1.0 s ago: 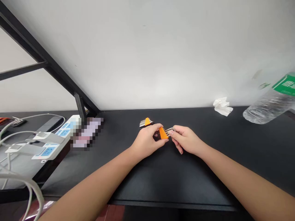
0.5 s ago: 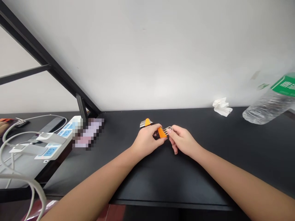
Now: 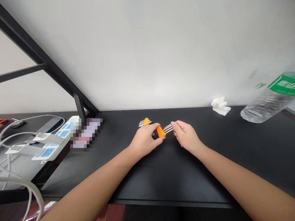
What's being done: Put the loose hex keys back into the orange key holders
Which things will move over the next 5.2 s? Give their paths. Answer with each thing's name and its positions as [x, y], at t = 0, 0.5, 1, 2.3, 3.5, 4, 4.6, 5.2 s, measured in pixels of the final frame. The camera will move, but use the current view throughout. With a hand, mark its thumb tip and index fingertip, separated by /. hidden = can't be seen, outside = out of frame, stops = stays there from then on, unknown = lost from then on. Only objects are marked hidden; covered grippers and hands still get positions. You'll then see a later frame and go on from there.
bunch of large hex keys: [168, 128] [176, 129] [176, 128] hidden [176, 132] [176, 132] hidden hidden
bunch of small hex keys: hidden hidden hidden [169, 131] [177, 126] [178, 127] hidden hidden
large silver hex key: hidden hidden hidden hidden hidden [174, 134] [172, 134] [171, 139]
left hand: [163, 137]/[162, 131] [160, 136]/[158, 132] [161, 137]/[159, 133] [167, 141]/[164, 137] [162, 137]/[157, 135] [162, 139]/[157, 137] [162, 138]/[157, 136] [159, 138]/[156, 134]
right hand: [171, 123]/[177, 133] [179, 122]/[184, 129] [180, 125]/[177, 118] [169, 130]/[173, 136] [181, 123]/[185, 128] [186, 123]/[185, 124] [179, 133]/[178, 132] [180, 138]/[181, 140]

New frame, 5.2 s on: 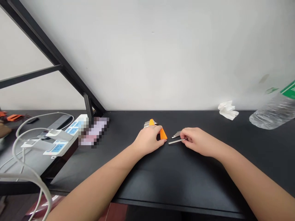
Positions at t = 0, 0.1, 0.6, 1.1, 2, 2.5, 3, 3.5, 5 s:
large silver hex key: [177, 141] [174, 138] [174, 137] [174, 137] [170, 142] [166, 141] hidden hidden hidden
large silver hex key: hidden hidden hidden hidden hidden [178, 136] [172, 138] [169, 141] hidden
right hand: [186, 140]/[186, 143] [184, 137]/[184, 140] [183, 135]/[182, 140] [183, 136]/[179, 140] [180, 139]/[176, 139] [186, 137]/[185, 140] [180, 140]/[180, 142] [177, 142]/[172, 145] [186, 135]/[184, 137]

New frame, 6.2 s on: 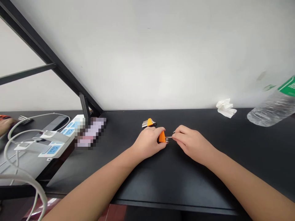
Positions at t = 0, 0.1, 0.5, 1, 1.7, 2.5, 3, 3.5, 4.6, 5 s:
medium silver hex key: hidden hidden hidden hidden [178, 131] [170, 137] [170, 137] [171, 138] hidden hidden
small silver hex key: hidden hidden hidden hidden hidden hidden hidden hidden [179, 131] [179, 137]
left hand: [164, 141]/[165, 132] [164, 141]/[165, 132] [164, 141]/[164, 132] [165, 144]/[165, 138] [166, 145]/[165, 134] [165, 144]/[165, 134] [165, 144]/[165, 135] [166, 145]/[166, 135] [167, 143]/[165, 132] [167, 143]/[165, 130]
right hand: [177, 138]/[174, 143] [177, 139]/[175, 144] [178, 138]/[175, 143] [180, 144]/[174, 143] [186, 132]/[182, 133] [178, 138]/[178, 142] [178, 137]/[175, 142] [182, 138]/[177, 136] [185, 130]/[182, 133] [186, 140]/[186, 142]

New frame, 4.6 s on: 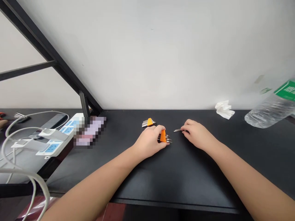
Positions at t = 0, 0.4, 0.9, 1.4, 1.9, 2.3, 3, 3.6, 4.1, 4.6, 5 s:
orange hex key holder: [163, 136] [164, 136] [164, 137] [164, 137] [167, 140] [166, 140] [168, 144] [165, 138] stops
small silver hex key: [178, 131] [179, 137] [170, 135] [170, 135] [172, 138] [171, 139] [173, 141] hidden hidden hidden hidden
small silver hex key: hidden hidden hidden hidden hidden hidden hidden [178, 130] [180, 134] [180, 135] [175, 137]
left hand: [167, 143]/[165, 132] [167, 143]/[165, 130] [167, 144]/[166, 132] [169, 145]/[166, 134] [170, 147]/[169, 138] [171, 148]/[169, 138] [174, 153]/[172, 140] [169, 147]/[168, 133] stops
right hand: [185, 130]/[182, 133] [186, 140]/[186, 142] [178, 137]/[178, 141] [177, 135]/[172, 138] [178, 141]/[175, 142] [177, 140]/[176, 143] [173, 141]/[174, 142] [185, 131]/[181, 133] [186, 133]/[186, 138] [187, 136]/[188, 141] [183, 141]/[183, 143]

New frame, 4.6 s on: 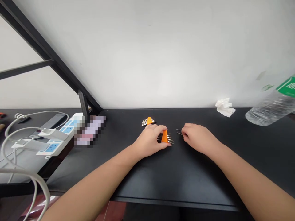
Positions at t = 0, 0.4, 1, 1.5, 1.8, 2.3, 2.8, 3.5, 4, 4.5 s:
orange hex key holder: [165, 136] [165, 137] [165, 138] [166, 139] [165, 139] [166, 140] [168, 142] [166, 140] stops
small silver hex key: [180, 134] [174, 135] [171, 135] [170, 136] [170, 135] [170, 137] hidden hidden hidden hidden
tiny silver hex key: [179, 130] [179, 130] hidden hidden hidden hidden hidden [178, 137] [177, 136] [173, 136]
left hand: [170, 145]/[168, 132] [169, 145]/[168, 133] [170, 147]/[169, 134] [170, 148]/[169, 135] [170, 147]/[168, 135] [170, 148]/[169, 137] [173, 153]/[172, 138] [170, 150]/[169, 136] stops
right hand: [187, 135]/[188, 140] [183, 139]/[183, 142] [177, 136]/[178, 142] [179, 138]/[175, 143] [177, 137]/[172, 141] [178, 139]/[173, 142] [183, 134]/[180, 133] [186, 139]/[186, 140] [185, 141]/[185, 143] [182, 138]/[182, 142]

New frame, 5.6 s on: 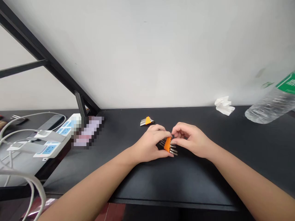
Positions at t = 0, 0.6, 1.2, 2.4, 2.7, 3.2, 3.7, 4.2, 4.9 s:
orange hex key holder: [167, 144] [162, 134] [164, 136] [161, 133] stops
bunch of large hex keys: hidden hidden [170, 135] [178, 130] [180, 132] [179, 133] [176, 134] [175, 137] [174, 137]
left hand: [174, 157]/[174, 139] [168, 142]/[163, 130] [169, 143]/[167, 135] [164, 139]/[161, 134] [165, 141]/[161, 135] stops
right hand: [172, 140]/[173, 138] [173, 142]/[171, 139] [174, 137]/[169, 136] [186, 126]/[186, 131] [187, 129]/[189, 132] [188, 132]/[191, 134] [185, 136]/[185, 136] [182, 137]/[183, 138] [184, 136]/[178, 136]

